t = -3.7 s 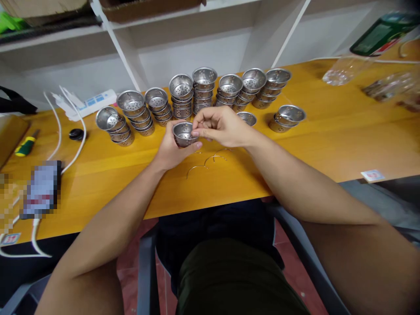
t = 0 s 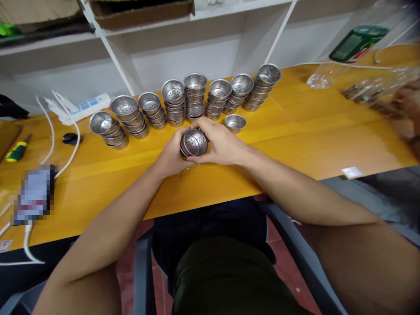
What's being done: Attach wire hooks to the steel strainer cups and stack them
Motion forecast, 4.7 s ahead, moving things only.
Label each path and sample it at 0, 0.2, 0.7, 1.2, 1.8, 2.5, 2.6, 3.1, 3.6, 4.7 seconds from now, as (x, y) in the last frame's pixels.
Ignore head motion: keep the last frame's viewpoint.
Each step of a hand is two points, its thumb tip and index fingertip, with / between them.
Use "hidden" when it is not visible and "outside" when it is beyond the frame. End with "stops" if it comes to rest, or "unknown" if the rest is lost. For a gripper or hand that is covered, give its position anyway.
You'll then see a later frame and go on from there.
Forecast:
perforated steel strainer cup: (189, 145) (191, 149) (172, 132) (170, 127) (172, 130) (176, 135) (177, 135) (180, 137) stops
perforated steel strainer cup: (196, 143) (198, 145) (265, 137) (260, 140) (265, 137) stops
thin curved wire hook: (215, 151) (215, 151) (215, 151) (215, 151) (198, 153) (186, 124) (185, 124) (185, 125) (186, 125) hidden
left hand: (204, 165)/(192, 132) (205, 165)/(194, 139) (187, 143)/(166, 121) (182, 141)/(163, 116) (188, 143)/(167, 119) (196, 151)/(175, 123) (197, 153)/(176, 124) (199, 151)/(179, 126) (197, 149)/(179, 126) (194, 151)/(184, 129)
right hand: (189, 162)/(191, 136) (191, 166)/(191, 137) (260, 149)/(255, 132) (244, 146)/(239, 138) (207, 157)/(206, 158) (180, 128)/(182, 128) (181, 128)/(183, 129) (183, 128)/(183, 129) (179, 126)/(182, 126) (184, 148)/(190, 139)

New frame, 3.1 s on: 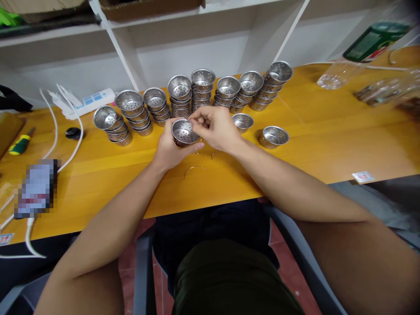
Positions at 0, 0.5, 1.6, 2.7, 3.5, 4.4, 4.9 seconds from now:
perforated steel strainer cup: (185, 133) (185, 133) (185, 135) (184, 130) (253, 61) (232, 80) (232, 80)
perforated steel strainer cup: (243, 123) (243, 123) (243, 123) (243, 123) (243, 123) (243, 123) (231, 124)
left hand: (204, 149)/(184, 122) (201, 147)/(184, 122) (198, 148)/(189, 126) (196, 150)/(180, 117) (196, 147)/(188, 122) (197, 148)/(189, 123) (193, 148)/(187, 122)
right hand: (188, 124)/(188, 126) (184, 122)/(187, 122) (190, 145)/(196, 136) (184, 150)/(177, 125) (251, 80)/(251, 48) (242, 83)/(238, 50) (230, 134)/(228, 132)

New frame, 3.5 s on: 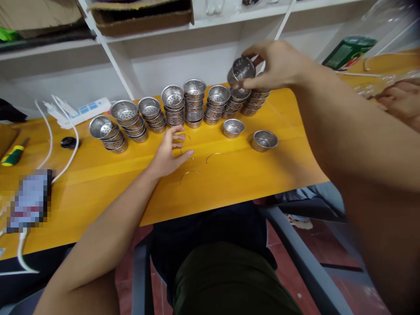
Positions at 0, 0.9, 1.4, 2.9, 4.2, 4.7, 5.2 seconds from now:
perforated steel strainer cup: (241, 73) (223, 90) stops
perforated steel strainer cup: (233, 129) (233, 129) (224, 131) (179, 143) (180, 142) (180, 142) (184, 144)
thin curved wire hook: (212, 155) (212, 155) (212, 155) (208, 162) (201, 136) (195, 132) (196, 132)
right hand: (241, 89)/(239, 61) (232, 93)/(227, 63) (224, 140)/(222, 138) (215, 162)/(213, 160) (193, 130)/(193, 123) (188, 135)/(194, 132) (192, 135)/(185, 131)

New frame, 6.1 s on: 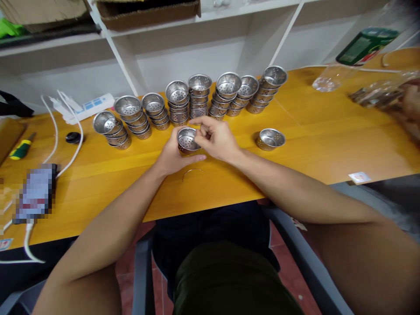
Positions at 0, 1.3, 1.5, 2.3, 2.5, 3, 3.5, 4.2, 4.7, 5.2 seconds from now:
perforated steel strainer cup: (270, 140) (270, 140) (270, 140) (270, 140) (270, 140) (270, 140) (216, 150) (181, 134) (177, 131) (177, 133)
perforated steel strainer cup: (189, 140) (186, 142) (183, 138) (207, 127) (266, 109) (272, 116) stops
thin curved wire hook: hidden hidden hidden hidden hidden hidden hidden (196, 154) (203, 151) (201, 129)
left hand: (204, 159)/(190, 129) (202, 155)/(190, 133) (200, 151)/(186, 129) (199, 153)/(189, 127) (195, 151)/(190, 131) (189, 146)/(184, 129) (203, 167)/(201, 136) (189, 146)/(178, 122) (187, 142)/(172, 122) (190, 144)/(173, 122)
right hand: (194, 137)/(186, 130) (189, 152)/(195, 144) (192, 148)/(190, 143) (202, 143)/(198, 113) (244, 118)/(245, 112) (265, 119)/(285, 105) (215, 164)/(212, 143) (191, 152)/(191, 150) (212, 153)/(210, 155) (207, 137)/(202, 131)

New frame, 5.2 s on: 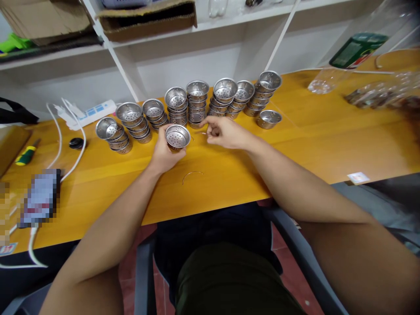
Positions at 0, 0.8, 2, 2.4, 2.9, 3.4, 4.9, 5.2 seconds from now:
perforated steel strainer cup: (177, 137) (181, 143) (183, 142) (180, 144) (183, 143) (185, 144) (181, 144) (177, 141)
left hand: (189, 148)/(173, 127) (198, 156)/(181, 131) (199, 156)/(183, 127) (198, 155)/(182, 131) (197, 154)/(184, 131) (201, 157)/(185, 133) (199, 154)/(182, 133) (194, 152)/(176, 129)
right hand: (206, 140)/(201, 135) (188, 134)/(187, 134) (188, 134)/(189, 136) (189, 138)/(188, 139) (191, 136)/(190, 137) (193, 137)/(187, 136) (187, 153)/(187, 146) (186, 153)/(179, 149)

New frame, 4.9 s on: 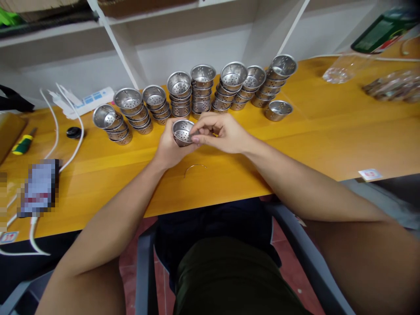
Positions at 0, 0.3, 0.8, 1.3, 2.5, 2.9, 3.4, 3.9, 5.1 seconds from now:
perforated steel strainer cup: (184, 133) (180, 130) (199, 131) (298, 95) (280, 100) stops
stack of steel strainer cups: (203, 80) (203, 80) (203, 80) (203, 80) (203, 80) (203, 80) (202, 78) (213, 73) (199, 140)
left hand: (202, 146)/(184, 123) (197, 143)/(178, 119) (208, 161)/(190, 121) (203, 155)/(201, 141) (202, 155)/(202, 146) (202, 158)/(202, 149) (202, 158)/(202, 149) (203, 151)/(190, 119) (203, 161)/(196, 137)
right hand: (190, 144)/(190, 137) (189, 145)/(181, 140) (192, 149)/(187, 119) (280, 107)/(299, 88) outside/(279, 25) (205, 98)/(187, 68) (207, 100)/(197, 78) (215, 115)/(206, 79) (196, 165)/(186, 134)

